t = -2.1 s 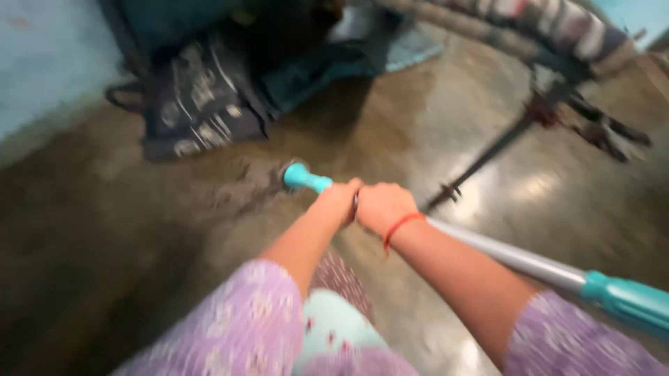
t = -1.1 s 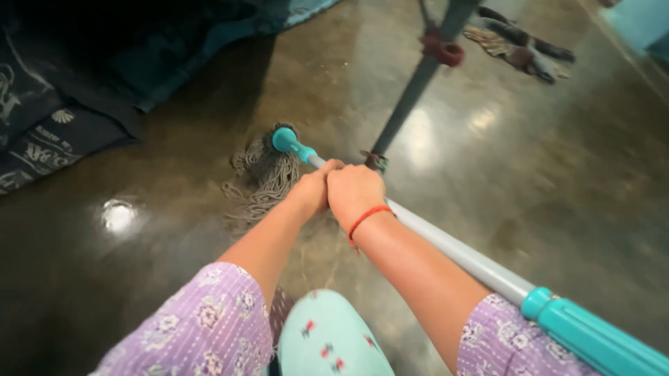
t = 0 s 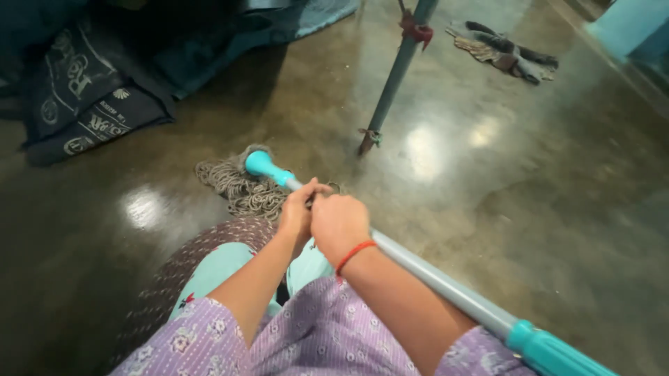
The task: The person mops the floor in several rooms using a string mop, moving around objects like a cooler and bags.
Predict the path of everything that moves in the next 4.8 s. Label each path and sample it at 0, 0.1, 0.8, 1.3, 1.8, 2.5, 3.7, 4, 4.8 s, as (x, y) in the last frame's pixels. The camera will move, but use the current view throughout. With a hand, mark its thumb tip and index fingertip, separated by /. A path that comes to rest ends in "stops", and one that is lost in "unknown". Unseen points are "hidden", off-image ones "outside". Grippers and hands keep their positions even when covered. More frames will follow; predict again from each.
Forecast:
string mop with grey and teal handle: (385, 243) (408, 242) (353, 170) (324, 144) (370, 249) (361, 148) (453, 287) (506, 299) (545, 213)
left hand: (325, 186)/(333, 189) (338, 178)/(350, 185) (301, 154)/(302, 140) (281, 132)/(280, 118) (309, 206)/(314, 198) (314, 126)/(316, 118) (389, 238)/(401, 213) (440, 251)/(451, 225) (501, 177)/(510, 170)
right hand: (327, 211)/(327, 205) (344, 206)/(346, 207) (299, 150)/(301, 151) (280, 130)/(279, 130) (315, 218)/(315, 218) (310, 123)/(312, 123) (396, 236)/(399, 231) (449, 248)/(449, 245) (506, 183)/(506, 177)

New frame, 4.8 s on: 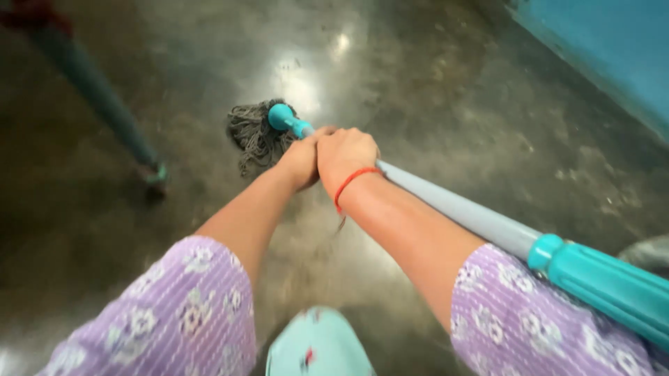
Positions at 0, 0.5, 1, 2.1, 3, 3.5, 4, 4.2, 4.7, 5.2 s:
string mop with grey and teal handle: (391, 172) (372, 110) (358, 146) outside outside (480, 304) outside outside (433, 309) (497, 211)
left hand: (334, 148)/(340, 132) (319, 88)/(327, 72) (310, 109)/(322, 99) outside (562, 320)/(597, 308) (472, 345)/(485, 339) outside outside (422, 348)/(441, 347) (489, 260)/(512, 237)
right hand: (339, 158)/(338, 148) (329, 92)/(328, 86) (308, 138)/(319, 108) outside (581, 330)/(582, 324) (468, 353)/(465, 350) outside outside (420, 366)/(424, 355) (496, 274)/(494, 267)

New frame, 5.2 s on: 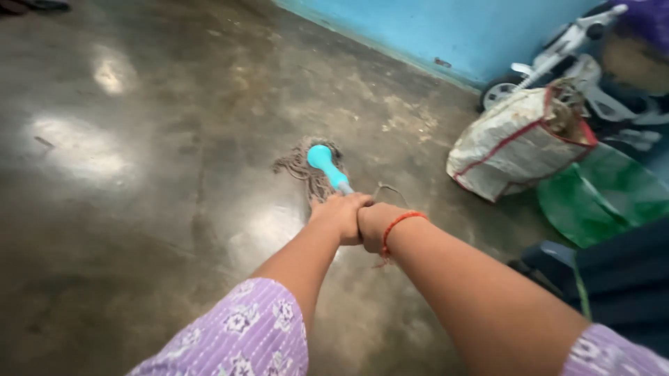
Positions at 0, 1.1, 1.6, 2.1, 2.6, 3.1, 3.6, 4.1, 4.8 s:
string mop with grey and teal handle: (348, 192) outside (368, 301) (344, 356) outside outside (383, 218) (361, 283) outside
left hand: (367, 239)/(371, 207) outside (266, 249)/(266, 223) (258, 276)/(265, 266) outside (365, 347)/(372, 322) (323, 184)/(323, 173) (293, 222)/(301, 225) outside
right hand: (378, 245)/(373, 239) outside (264, 262)/(268, 260) (253, 316)/(257, 302) outside (368, 356)/(369, 350) (315, 187)/(318, 178) (297, 252)/(299, 241) outside

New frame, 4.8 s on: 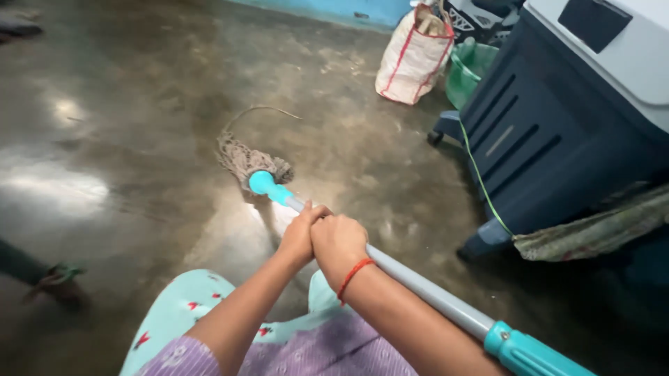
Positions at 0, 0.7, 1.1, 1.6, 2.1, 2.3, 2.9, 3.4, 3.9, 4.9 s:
string mop with grey and teal handle: (378, 257) (289, 112) (278, 110) (356, 218) (399, 221) (383, 175) (353, 63) (368, 164) (429, 247) (359, 80)
left hand: (326, 228)/(329, 219) (237, 83)/(247, 91) (235, 92)/(237, 91) (313, 191)/(312, 185) (357, 205)/(358, 184) (337, 166)/(338, 146) (299, 60)/(305, 57) (326, 151)/(332, 143) (376, 218)/(381, 200) (321, 73)/(328, 69)
right hand: (330, 238)/(328, 235) (247, 106)/(245, 95) (235, 98)/(233, 89) (310, 207)/(310, 198) (358, 203)/(359, 198) (339, 161)/(339, 157) (294, 68)/(297, 69) (324, 157)/(323, 151) (378, 213)/(378, 217) (325, 83)/(323, 74)

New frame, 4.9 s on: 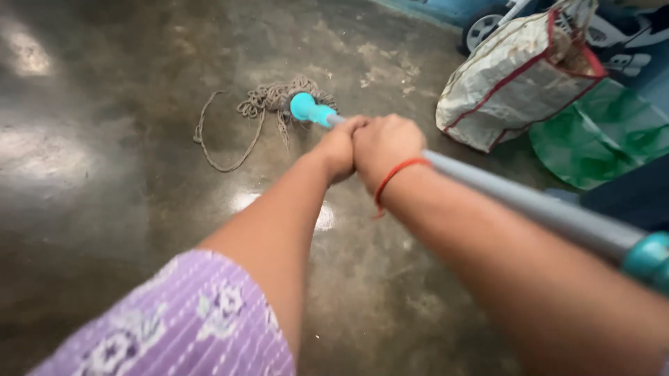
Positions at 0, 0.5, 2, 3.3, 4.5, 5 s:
string mop with grey and teal handle: (437, 163) outside (465, 167) outside (230, 161) (394, 180)
left hand: (368, 133)/(380, 125) (395, 316)/(404, 291) (403, 148)/(406, 125) outside (152, 166)/(147, 119) (327, 171)/(326, 136)
right hand: (380, 167)/(378, 146) (412, 348)/(407, 331) (414, 177)/(412, 153) outside (159, 169)/(154, 141) (330, 156)/(327, 148)

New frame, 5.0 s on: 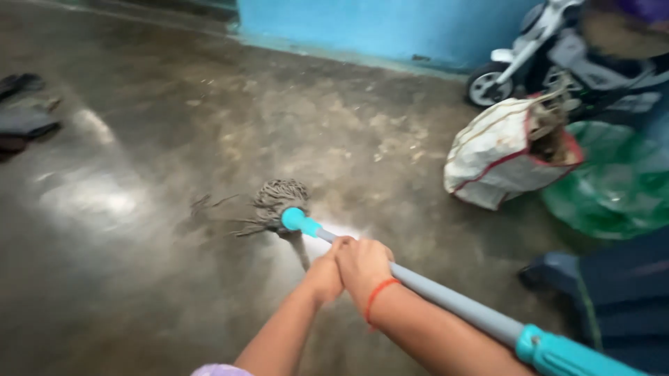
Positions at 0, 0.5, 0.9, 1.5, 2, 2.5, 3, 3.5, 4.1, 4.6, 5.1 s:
string mop with grey and teal handle: (401, 275) (465, 266) (456, 231) (457, 176) (450, 164) (438, 177) (412, 234) (400, 273) (393, 199) (384, 133) (371, 193)
left hand: (354, 268)/(351, 239) (420, 248)/(422, 229) (404, 203)/(409, 189) (416, 175)/(417, 164) (415, 154)/(418, 145) (408, 155)/(414, 148) (388, 197)/(401, 187) (366, 207)/(381, 204) (367, 157)/(375, 155) (367, 123)/(374, 116) (354, 157)/(359, 150)
right hand: (355, 262)/(352, 252) (423, 256)/(422, 239) (418, 194)/(417, 195) (427, 165)/(423, 157) (421, 133)/(419, 137) (395, 165)/(408, 146) (373, 196)/(381, 191) (368, 212)/(372, 213) (370, 161)/(370, 164) (355, 106)/(361, 100) (350, 156)/(350, 155)

